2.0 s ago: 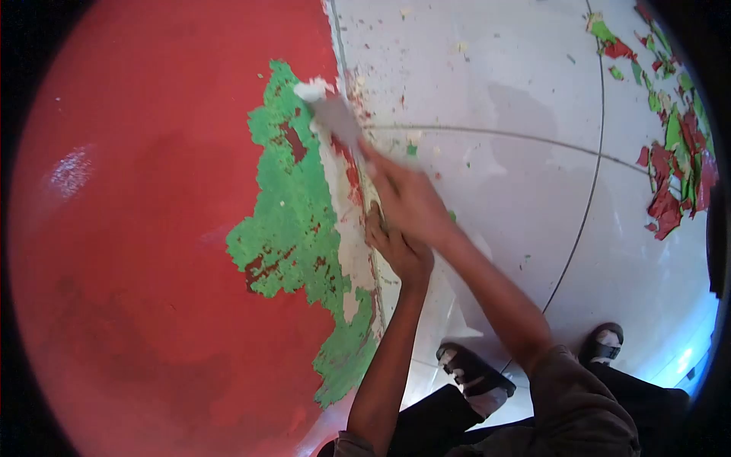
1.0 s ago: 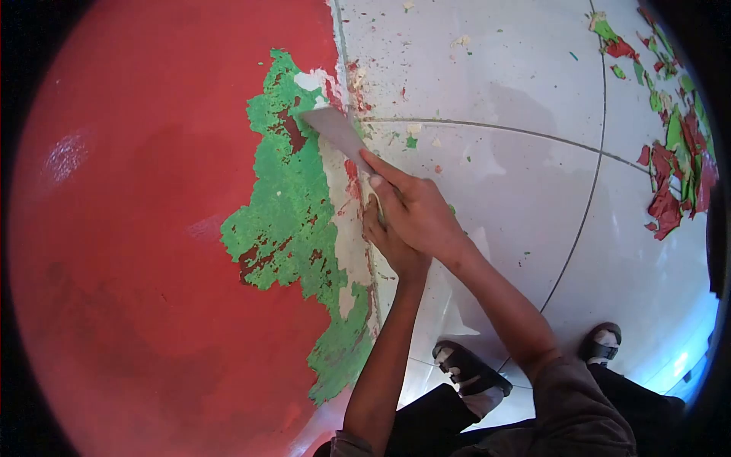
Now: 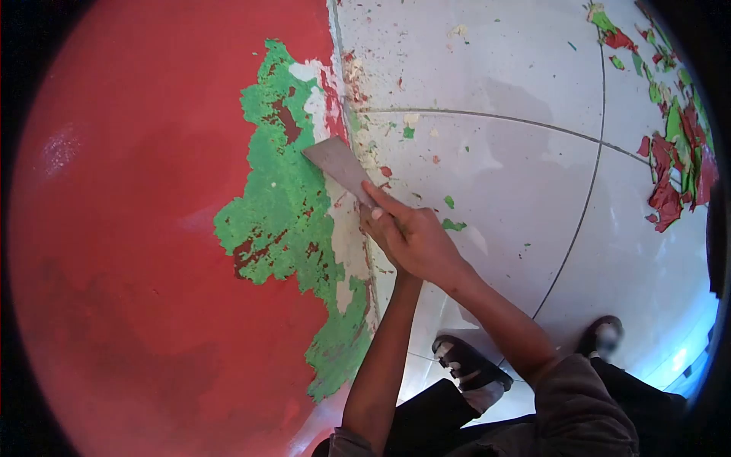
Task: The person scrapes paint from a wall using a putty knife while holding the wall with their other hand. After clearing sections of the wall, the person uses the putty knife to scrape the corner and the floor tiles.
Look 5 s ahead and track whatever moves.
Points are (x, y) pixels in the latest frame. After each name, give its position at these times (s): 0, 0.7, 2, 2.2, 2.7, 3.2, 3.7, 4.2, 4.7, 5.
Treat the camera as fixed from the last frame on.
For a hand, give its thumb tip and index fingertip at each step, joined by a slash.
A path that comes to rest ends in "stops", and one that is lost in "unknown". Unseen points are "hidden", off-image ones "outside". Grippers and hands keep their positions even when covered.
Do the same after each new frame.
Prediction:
metal putty knife: (347, 174) (340, 153) (337, 93) (340, 79) (343, 89) (341, 78) (342, 81) (338, 98) (340, 112) (339, 121)
left hand: (414, 211)/(385, 195) (406, 200)/(381, 180) (410, 209)/(384, 191) (410, 208)/(383, 189) (401, 210)/(385, 185) (400, 216)/(380, 190) (398, 216)/(379, 190) (399, 214)/(381, 188) (399, 211)/(380, 184) (406, 210)/(384, 189)
right hand: (377, 216)/(367, 185) (369, 168)/(364, 138) (360, 135)/(357, 113) (362, 139)/(361, 115) (367, 132)/(364, 109) (367, 119)/(361, 99) (370, 124)/(363, 105) (361, 121)/(358, 98) (361, 131)/(359, 110) (365, 145)/(360, 120)

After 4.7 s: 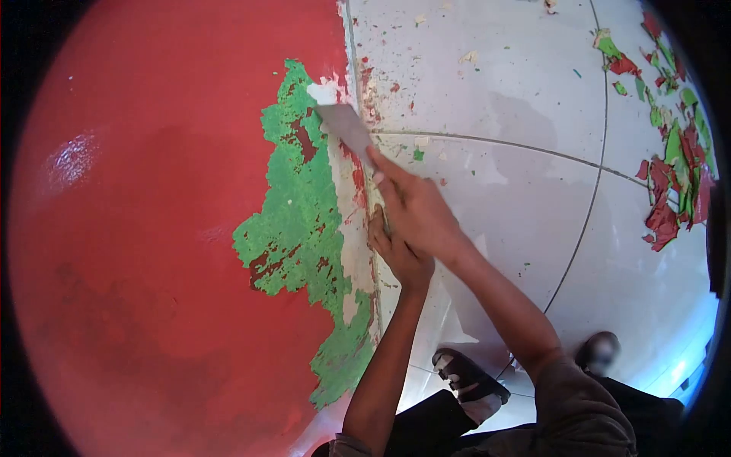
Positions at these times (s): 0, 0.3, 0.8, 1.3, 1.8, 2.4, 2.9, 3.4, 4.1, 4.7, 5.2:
metal putty knife: (354, 135) (353, 143) (348, 138) (364, 34) (358, 32) (404, 14) (334, 55) (377, 31) (271, 20) outside (299, 12)
right hand: (374, 155)/(372, 132) (377, 168)/(373, 143) (373, 164)/(370, 138) (345, 83)/(363, 75) (333, 73)/(348, 72) (384, 70)/(401, 62) (357, 108)/(361, 100) (339, 93)/(353, 82) (295, 60)/(305, 47) (401, 34)/(410, 35) (301, 64)/(310, 44)

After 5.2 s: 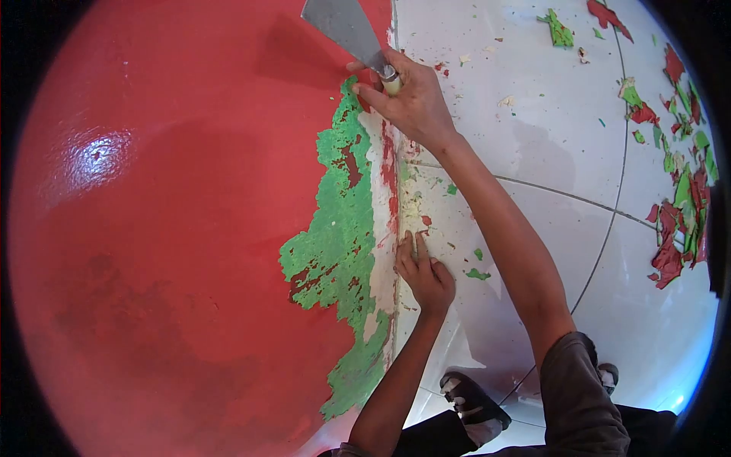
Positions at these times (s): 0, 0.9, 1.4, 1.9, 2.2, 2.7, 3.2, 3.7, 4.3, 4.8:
metal putty knife: (358, 40) (306, 102) (323, 19) (341, 17) (348, 9) (389, 16) (465, 21) (399, 30) (379, 29) (397, 32)
small green paint flake: hidden hidden (346, 69) (345, 71) (347, 74) (349, 72) (410, 79) (469, 93) stops
left hand: (433, 260)/(417, 234) (433, 261)/(418, 233) (450, 213)/(433, 180) (478, 162)/(452, 129) (480, 163)/(450, 125) (478, 152)/(451, 123) stops
right hand: (356, 92)/(365, 73) (359, 96)/(351, 76) (358, 58)/(358, 43) (345, 79)/(364, 70) (347, 73)/(366, 64) (354, 61)/(367, 57) (468, 71)/(482, 68) (366, 84)/(379, 85) (343, 83)/(360, 80) (340, 87)/(353, 87)

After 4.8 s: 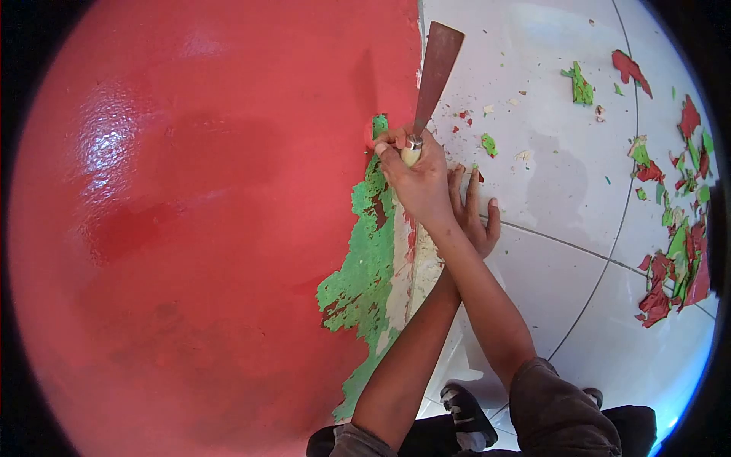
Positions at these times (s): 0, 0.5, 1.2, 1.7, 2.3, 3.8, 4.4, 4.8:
metal putty knife: (431, 91) (409, 96) (403, 85) (386, 83) (413, 88) (444, 183) (368, 108) (581, 147)
large red paint flake: hidden hidden (366, 138) (365, 142) (358, 160) (499, 190) stops
right hand: (375, 143)/(386, 143) (370, 145)/(386, 147) (369, 147)/(386, 145) (356, 144)/(377, 142) (368, 169)/(389, 164) (402, 191)/(416, 172) (347, 184)/(363, 176) (551, 132)/(565, 136)

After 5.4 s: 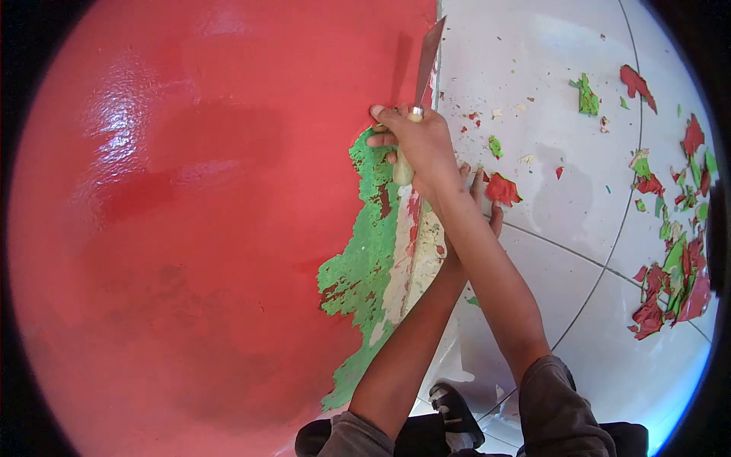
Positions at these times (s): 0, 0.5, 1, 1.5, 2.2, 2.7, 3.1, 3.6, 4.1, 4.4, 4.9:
metal putty knife: (421, 89) (486, 27) (520, 77) (436, 70) (382, 65) (378, 114) (484, 70) (387, 54) (451, 77) (459, 49) (390, 85)
red and green paint flake: (378, 118) (463, 5) (519, 110) (536, 167) stops
right hand: (375, 109)/(385, 114) outside (504, 137)/(525, 128) (383, 115)/(411, 124) (356, 134)/(375, 129) (362, 172)/(380, 172) (470, 122)/(484, 125) (374, 121)/(401, 96) (429, 81)/(439, 106) (417, 91)/(419, 84) (390, 116)/(392, 102)

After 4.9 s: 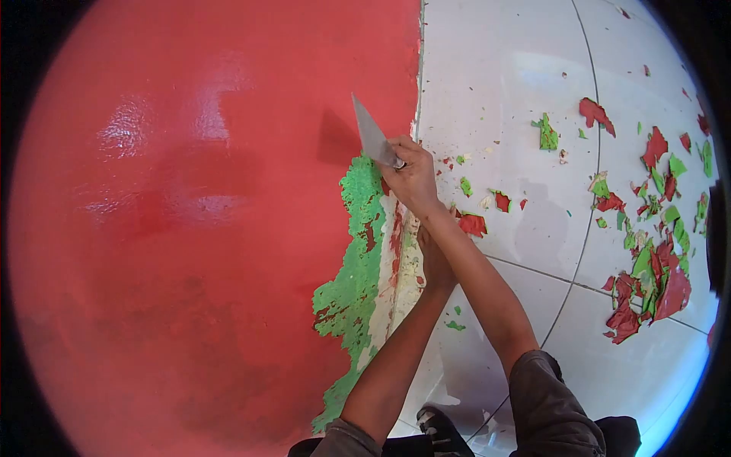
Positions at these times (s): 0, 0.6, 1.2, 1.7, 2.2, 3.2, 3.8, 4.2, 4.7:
metal putty knife: (376, 137) (405, 116) (373, 127) (428, 113) (554, 130) (380, 149) (505, 62) (447, 113) (398, 123)
small red paint flake: hidden hidden hidden (397, 145) (506, 148) (561, 164) stops
right hand: (375, 164)/(377, 151) (377, 150)/(380, 140) (381, 152)/(381, 141) (388, 144)/(394, 141) (498, 143)/(505, 138) (396, 162)/(391, 144) (460, 78)/(462, 75) (411, 146)/(420, 127) (385, 148)/(384, 136)

